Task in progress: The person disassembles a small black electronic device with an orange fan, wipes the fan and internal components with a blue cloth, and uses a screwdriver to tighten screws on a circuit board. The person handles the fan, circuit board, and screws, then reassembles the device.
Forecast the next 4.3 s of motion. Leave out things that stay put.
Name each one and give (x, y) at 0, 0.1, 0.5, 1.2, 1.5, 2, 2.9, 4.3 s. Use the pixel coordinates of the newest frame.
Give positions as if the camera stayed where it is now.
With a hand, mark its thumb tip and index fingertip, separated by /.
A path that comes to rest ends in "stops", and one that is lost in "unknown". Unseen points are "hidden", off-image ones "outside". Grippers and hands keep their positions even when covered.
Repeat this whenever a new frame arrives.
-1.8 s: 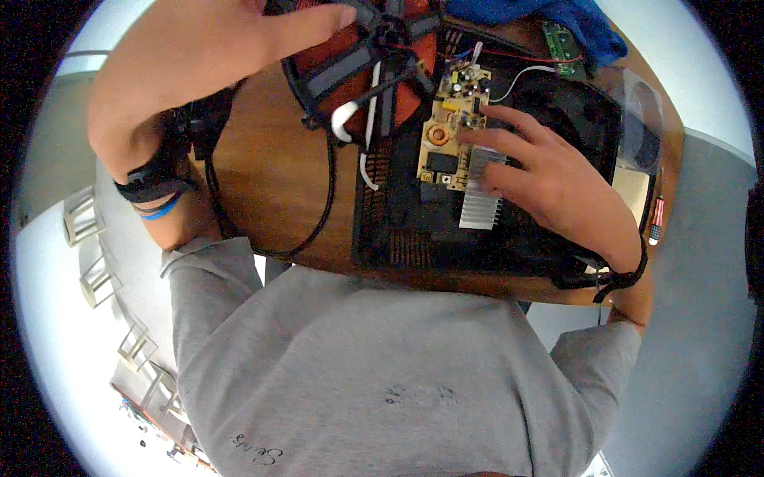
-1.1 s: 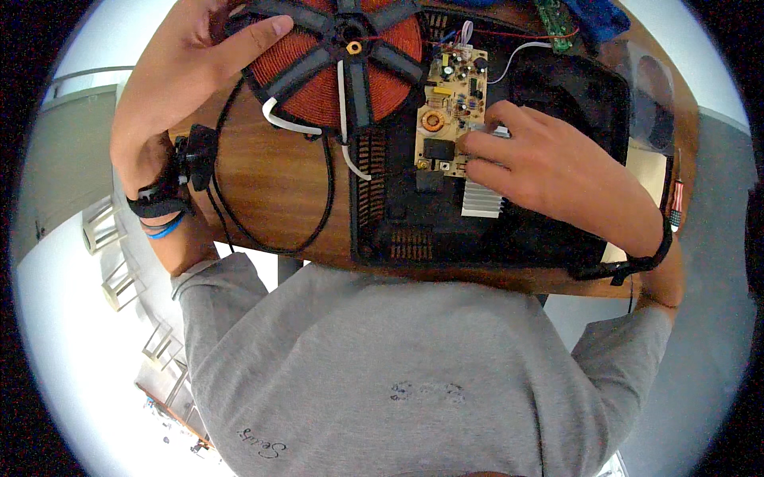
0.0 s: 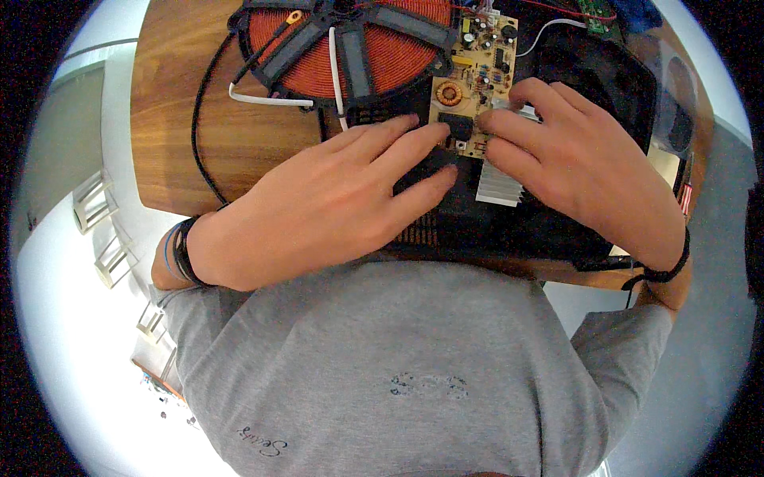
stars-and-stripes screwdriver: (686, 199) (686, 199) (686, 199) (686, 199) (686, 199) (686, 199) (686, 199) (681, 184)
left hand: (390, 206)/(445, 168) (391, 201)/(446, 165) (389, 193)/(442, 163) (417, 187)/(439, 162) (414, 189)/(435, 164) (405, 185)/(435, 158) (451, 157)/(435, 143) (585, 175)/(607, 176)
right hand: (520, 170)/(506, 146) (520, 168)/(507, 144) (509, 163)/(494, 138) (483, 152)/(476, 137) (486, 154)/(479, 136) (474, 145)/(469, 132) (489, 167)/(486, 148) (676, 175)/(684, 180)

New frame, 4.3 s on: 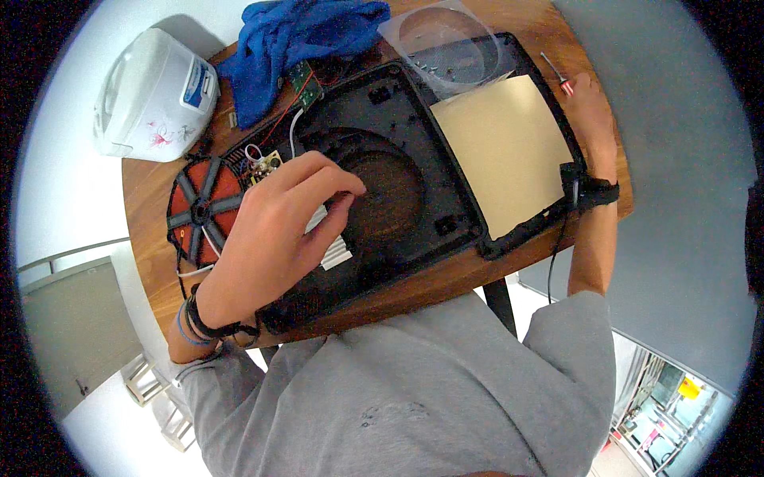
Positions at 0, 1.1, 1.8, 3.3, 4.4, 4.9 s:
tan circuit board with silver heatsink: (286, 203) (286, 203) (286, 203) (286, 203) (295, 193) (300, 190)
stars-and-stripes screwdriver: (569, 88) (383, 190) (345, 187) (342, 177) (287, 212) (282, 217)
small metal screw: hidden (298, 215) (275, 209) (271, 204) (280, 234) (280, 233)
left hand: (342, 204)/(353, 189) (293, 229)/(266, 234) (272, 224)/(260, 214) (267, 218)/(256, 202) (268, 278)/(279, 249) (278, 269)/(275, 248)
right hand: (562, 86)/(575, 82) (425, 198)/(409, 164) (390, 204)/(376, 164) (391, 193)/(370, 156) (351, 208)/(318, 184) (343, 208)/(311, 186)

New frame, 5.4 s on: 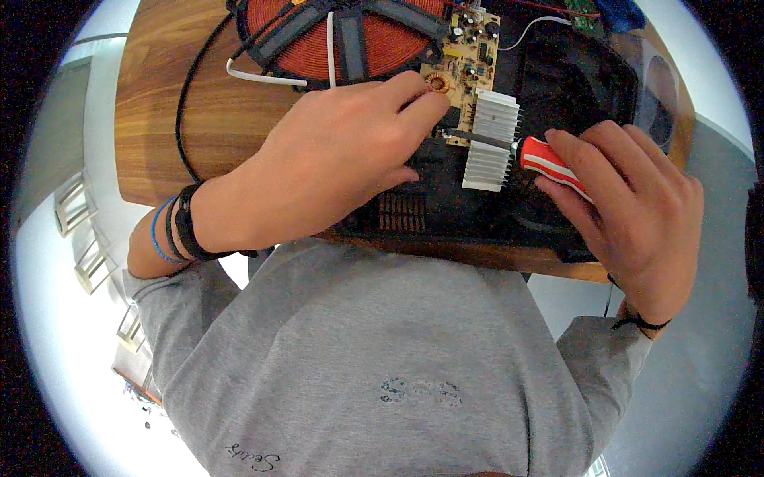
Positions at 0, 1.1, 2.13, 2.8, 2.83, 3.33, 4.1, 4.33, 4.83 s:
tan circuit board with silver heatsink: (468, 91) (479, 105) (469, 104) (475, 103) (476, 103) (470, 102) (484, 108) (479, 109) (479, 101)
stars-and-stripes screwdriver: (543, 159) (549, 176) (549, 176) (548, 167) (551, 167) (553, 161) (575, 189) (567, 187) (574, 171)
small metal screw: (442, 131) (453, 145) (452, 146) (450, 138) (451, 137) (452, 131) (478, 148) (480, 151) (476, 133)
left hand: (404, 167)/(447, 101) (414, 172)/(459, 109) (421, 170)/(454, 113) (427, 172)/(460, 114) (427, 172)/(460, 114) (420, 167)/(456, 111) (430, 184)/(468, 116) (427, 182)/(461, 117) (426, 172)/(463, 109)
right hand: (563, 185)/(566, 143) (568, 199)/(573, 162) (570, 202)/(573, 163) (570, 193)/(570, 154) (572, 193)/(573, 154) (571, 185)/(574, 144) (592, 217)/(601, 177) (584, 214)/(592, 176) (592, 198)/(599, 159)

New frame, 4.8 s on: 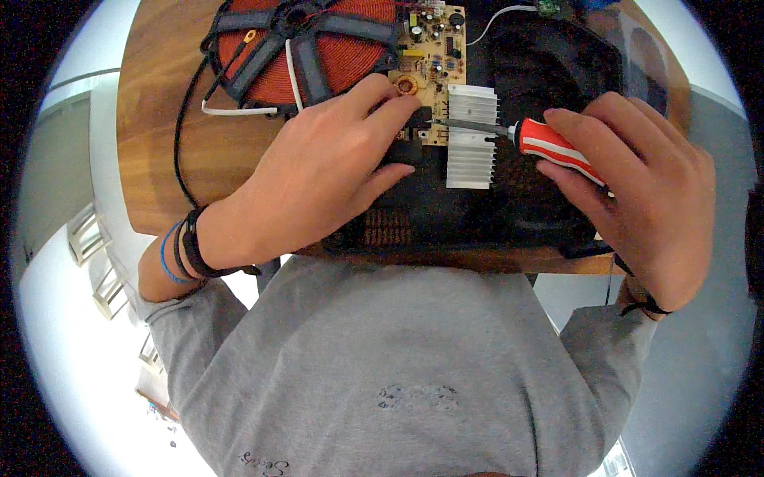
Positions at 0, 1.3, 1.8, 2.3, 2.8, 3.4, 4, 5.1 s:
tan circuit board with silver heatsink: (438, 89) (439, 105) (441, 93) (444, 94) (444, 95) (445, 87) (447, 88) (463, 91)
stars-and-stripes screwdriver: (544, 142) (541, 161) (544, 153) (538, 150) (527, 151) (509, 140) (496, 142) (484, 145)
small metal screw: (436, 120) (424, 146) (433, 139) (431, 140) (423, 141) hidden hidden hidden
left hand: (398, 168)/(422, 100) (390, 187)/(424, 116) (399, 174)/(432, 105) (405, 173)/(435, 107) (403, 174)/(426, 109) (405, 167)/(425, 105) (410, 168)/(430, 106) (422, 167)/(445, 107)
right hand: (571, 169)/(567, 124) (569, 190)/(563, 134) (575, 177)/(567, 130) (570, 175)/(558, 128) (565, 173)/(548, 125) (550, 165)/(527, 112) (549, 169)/(516, 118) (543, 192)/(505, 141)

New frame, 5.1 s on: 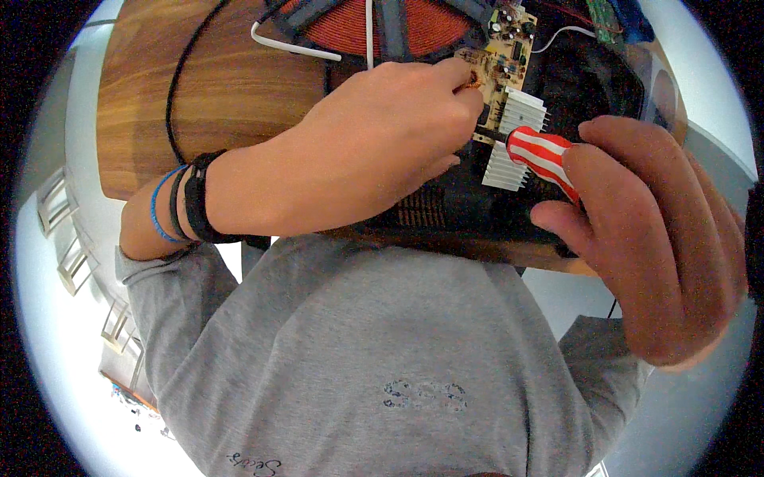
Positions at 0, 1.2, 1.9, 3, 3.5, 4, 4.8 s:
tan circuit board with silver heatsink: (499, 85) (500, 98) (506, 100) (505, 102) (506, 101) (505, 102) (500, 99)
stars-and-stripes screwdriver: (538, 151) (536, 182) (543, 183) (549, 185) (560, 170) stops
left hand: (439, 156)/(475, 97) (428, 163)/(469, 113) (430, 131)/(479, 110) (434, 131)/(471, 111) (435, 128)/(469, 111) (432, 132)/(468, 113) (429, 130)/(462, 114)
right hand: (580, 208)/(576, 157) (559, 254)/(577, 191) (561, 254)/(580, 223) (554, 275)/(602, 204) (572, 236)/(608, 181) (578, 227)/(607, 177) (560, 248)/(598, 178)

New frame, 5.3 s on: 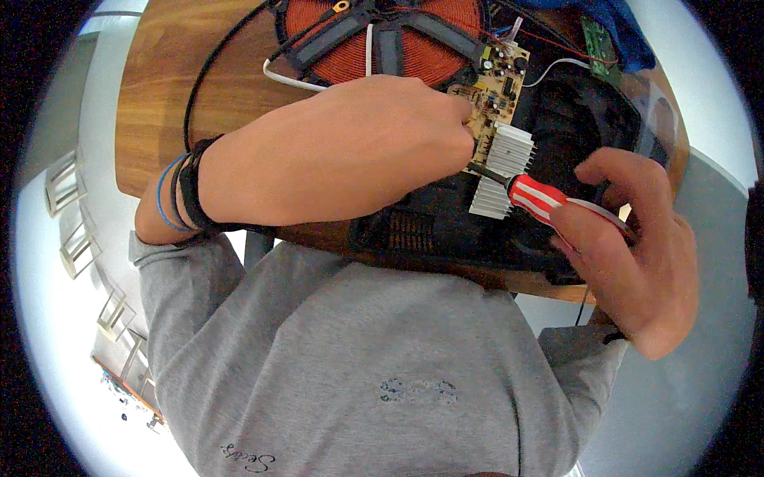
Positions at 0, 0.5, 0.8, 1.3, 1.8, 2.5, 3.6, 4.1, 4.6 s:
tan circuit board with silver heatsink: (492, 119) (482, 118) (477, 118) (468, 119) (472, 111) (468, 107) (470, 108) (471, 112) (478, 108)
stars-and-stripes screwdriver: (542, 199) (544, 201) (578, 193) (627, 185) (624, 175) (618, 187) (607, 210) (598, 225) (598, 225)
black plastic device casing: (499, 157) (499, 157) (499, 157) (499, 157) (499, 157) (499, 157) (499, 157) (550, 169) (555, 180)
left hand: (420, 161)/(453, 134) (414, 167)/(449, 131) (409, 184)/(440, 130) (400, 190)/(431, 133) (409, 175)/(451, 123) (408, 157)/(448, 118) (403, 175)/(447, 122) (404, 177)/(451, 119) (402, 183)/(466, 115)
right hand: (543, 266)/(573, 191) (561, 246)/(593, 211) (592, 232)/(628, 222) (633, 208)/(651, 177) (625, 196)/(637, 172) (611, 195)/(624, 179) (622, 193)/(630, 197) (615, 153)/(638, 121) (624, 148)/(644, 119)

